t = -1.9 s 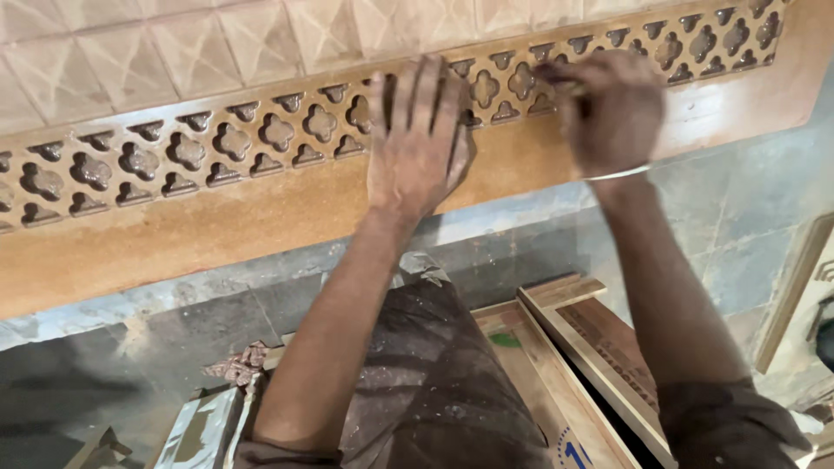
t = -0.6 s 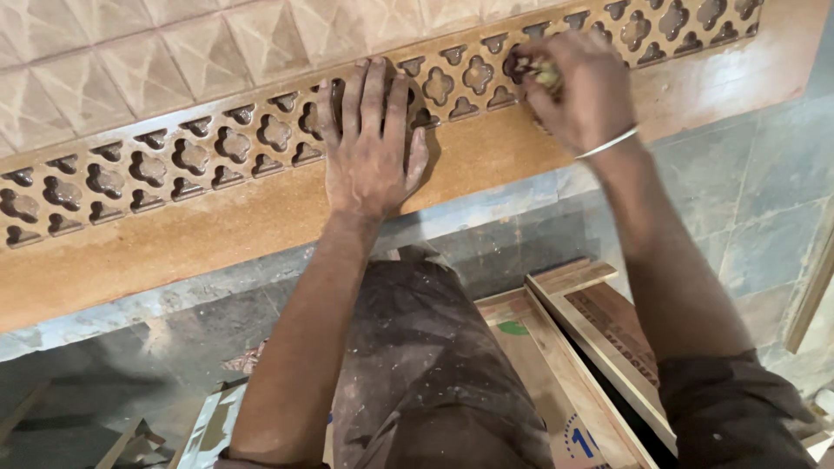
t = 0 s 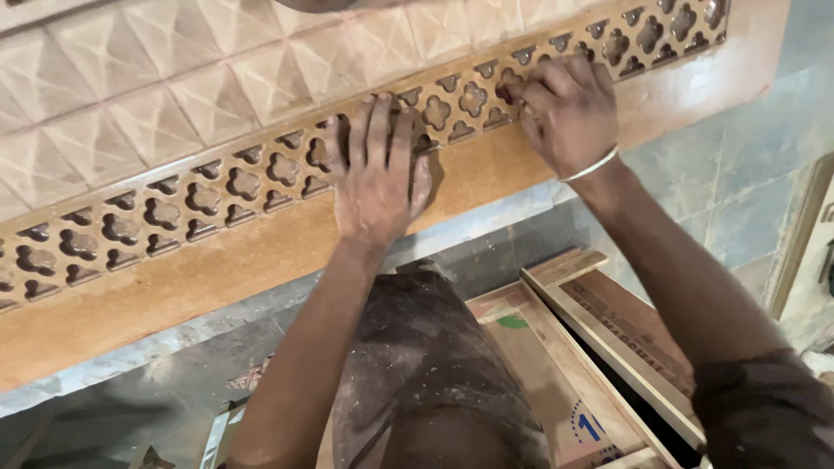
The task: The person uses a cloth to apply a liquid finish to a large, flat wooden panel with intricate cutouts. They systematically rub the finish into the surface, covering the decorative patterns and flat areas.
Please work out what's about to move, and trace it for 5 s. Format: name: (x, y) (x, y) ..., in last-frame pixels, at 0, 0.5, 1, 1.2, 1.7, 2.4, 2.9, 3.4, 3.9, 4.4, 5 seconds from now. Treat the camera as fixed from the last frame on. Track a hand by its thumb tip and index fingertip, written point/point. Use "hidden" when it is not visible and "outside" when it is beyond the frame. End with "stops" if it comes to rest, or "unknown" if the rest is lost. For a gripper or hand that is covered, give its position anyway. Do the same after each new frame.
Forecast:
brown patterned cloth rag: (521, 94) (544, 68) (605, 55) (591, 63) (573, 64) (575, 70) (545, 48) (545, 48) (541, 47) (599, 20) (501, 7)
left hand: (421, 159)/(401, 112) (413, 170)/(399, 118) (476, 124)/(455, 66) (476, 113)/(453, 56) (484, 109)/(454, 57) (486, 108)/(453, 56) (482, 107)/(451, 54) (482, 107)/(451, 55) (480, 107)/(447, 55) (477, 104)/(448, 51) (451, 104)/(424, 63)
right hand: (530, 96)/(523, 87) (558, 73)/(556, 62) (589, 67)/(590, 56) (586, 67)/(584, 54) (576, 77)/(556, 61) (568, 88)/(559, 68) (536, 44)/(542, 30) (560, 49)/(542, 39) (547, 51)/(539, 41) (561, 10)/(572, 0) (514, 48)/(493, 15)

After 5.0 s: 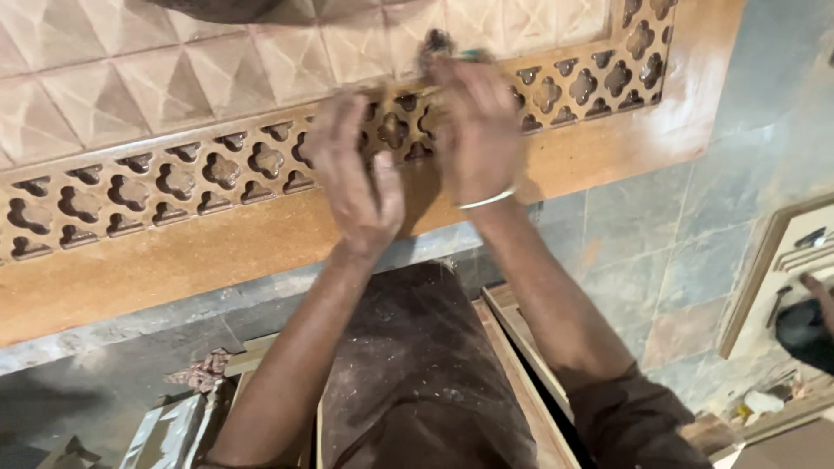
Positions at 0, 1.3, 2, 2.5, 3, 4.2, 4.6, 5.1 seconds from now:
brown patterned cloth rag: (447, 63) (496, 93) (491, 94) (485, 99) (527, 90) (458, 229) (326, 338) outside
left hand: (381, 148)/(355, 105) (408, 144)/(385, 90) (404, 142)/(382, 92) (403, 143)/(379, 92) (404, 143)/(377, 95) (409, 334)/(372, 292) (312, 398)/(278, 380) outside
right hand: (458, 102)/(437, 69) (484, 86)/(488, 75) (478, 83)/(487, 77) (479, 90)/(477, 82) (504, 91)/(511, 59) (470, 194)/(453, 176) (351, 305)/(341, 277) (237, 353)/(250, 351)

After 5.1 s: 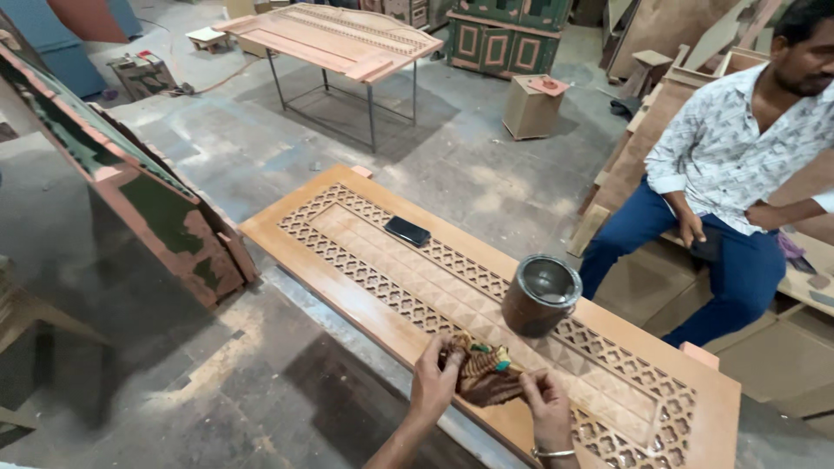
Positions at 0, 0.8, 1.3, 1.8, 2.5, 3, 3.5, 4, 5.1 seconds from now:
brown patterned cloth rag: (485, 375) (389, 340) (429, 329) (441, 277) (402, 230) (389, 329) (404, 348) (414, 380) (448, 357)
left hand: (457, 351)/(454, 343) (384, 284)/(384, 287) (378, 295)/(381, 297) (361, 227)/(367, 228) (134, 140)/(142, 143) (310, 307)/(302, 288) (373, 322)/(375, 322) (398, 342)/(387, 351) (417, 312)/(428, 318)
right hand: (524, 374)/(525, 381) (418, 351)/(419, 337) (476, 309)/(473, 306) (527, 295)/(519, 293) (567, 235)/(554, 231) (433, 321)/(427, 318) (436, 326)/(430, 323) (440, 358)/(435, 334) (505, 350)/(478, 348)

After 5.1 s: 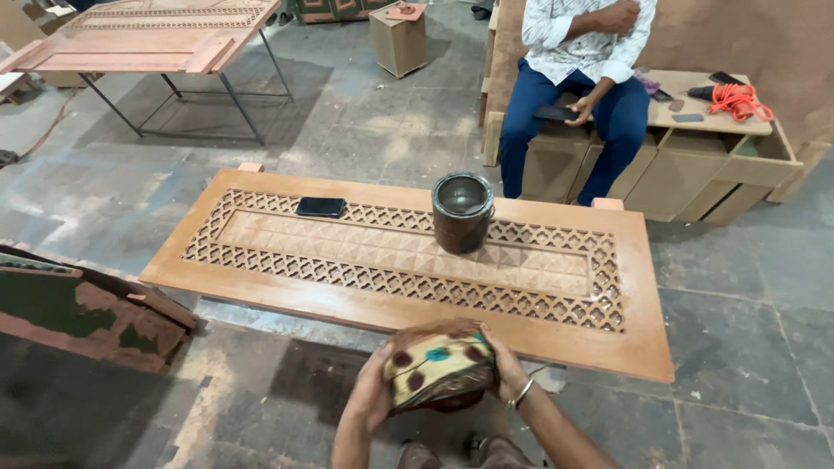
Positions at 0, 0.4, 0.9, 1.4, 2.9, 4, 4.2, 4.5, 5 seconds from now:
brown patterned cloth rag: (440, 367) (454, 397) (474, 402) (480, 396) (598, 267) (585, 244) (584, 233) (591, 243) (585, 246)
left hand: (393, 347)/(405, 342) (421, 377)/(443, 377) (458, 370)/(466, 354) (465, 379)/(470, 371) (552, 241)/(550, 231) (568, 223)/(574, 203) stops
right hand: (485, 330)/(462, 340) (458, 376)/(451, 367) (489, 380)/(483, 364) (492, 366)/(479, 359) (603, 256)/(603, 256) (575, 241)/(583, 235) (580, 234)/(593, 225) (587, 252)/(593, 237) (582, 255)/(584, 239)

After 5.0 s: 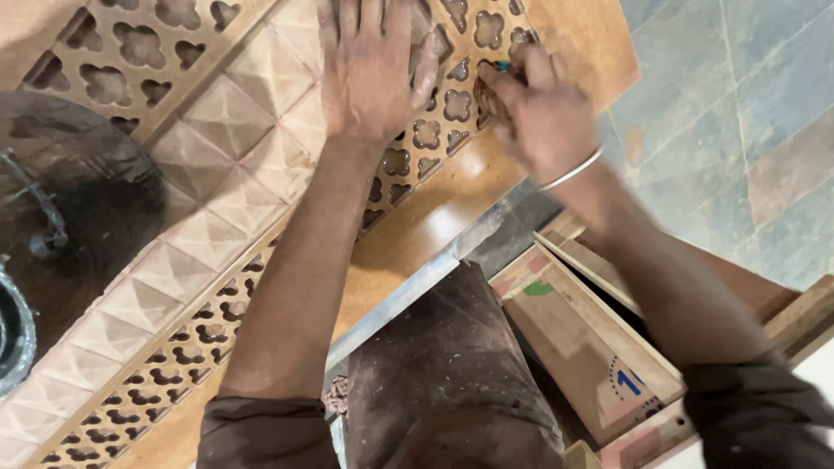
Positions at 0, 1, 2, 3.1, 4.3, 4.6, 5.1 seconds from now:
brown patterned cloth rag: (498, 91) (511, 60) (471, 32) (527, 14) outside outside outside
left hand: (430, 39)/outside (428, 49)/outside (424, 49)/outside (426, 39)/outside (363, 28)/outside (361, 21)/outside (357, 20)/outside
right hand: (503, 117)/(485, 71) (521, 39)/outside (462, 29)/(462, 6) outside (446, 24)/(427, 16) (457, 3)/outside outside

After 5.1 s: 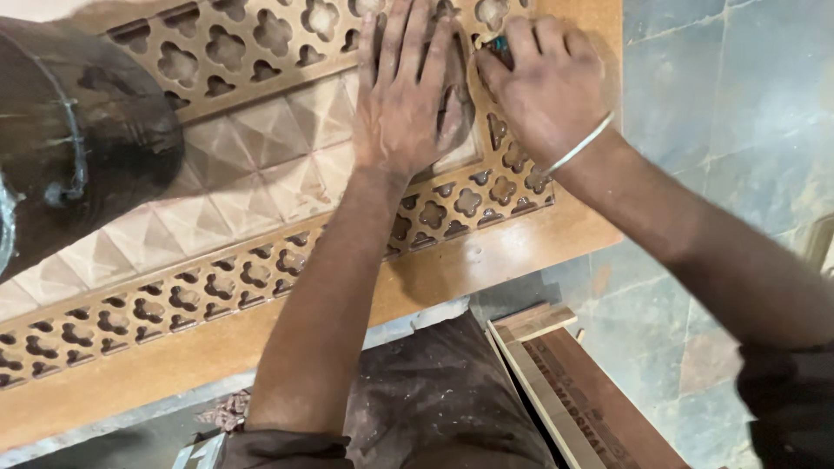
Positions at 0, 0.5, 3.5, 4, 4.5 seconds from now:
brown patterned cloth rag: (494, 48) (493, 45) (543, 209) (543, 195) (535, 180)
right hand: (503, 87)/(492, 58) (503, 67)/(488, 11) (525, 218)/(526, 196) (537, 210)/(548, 193) (514, 187)/(533, 154)

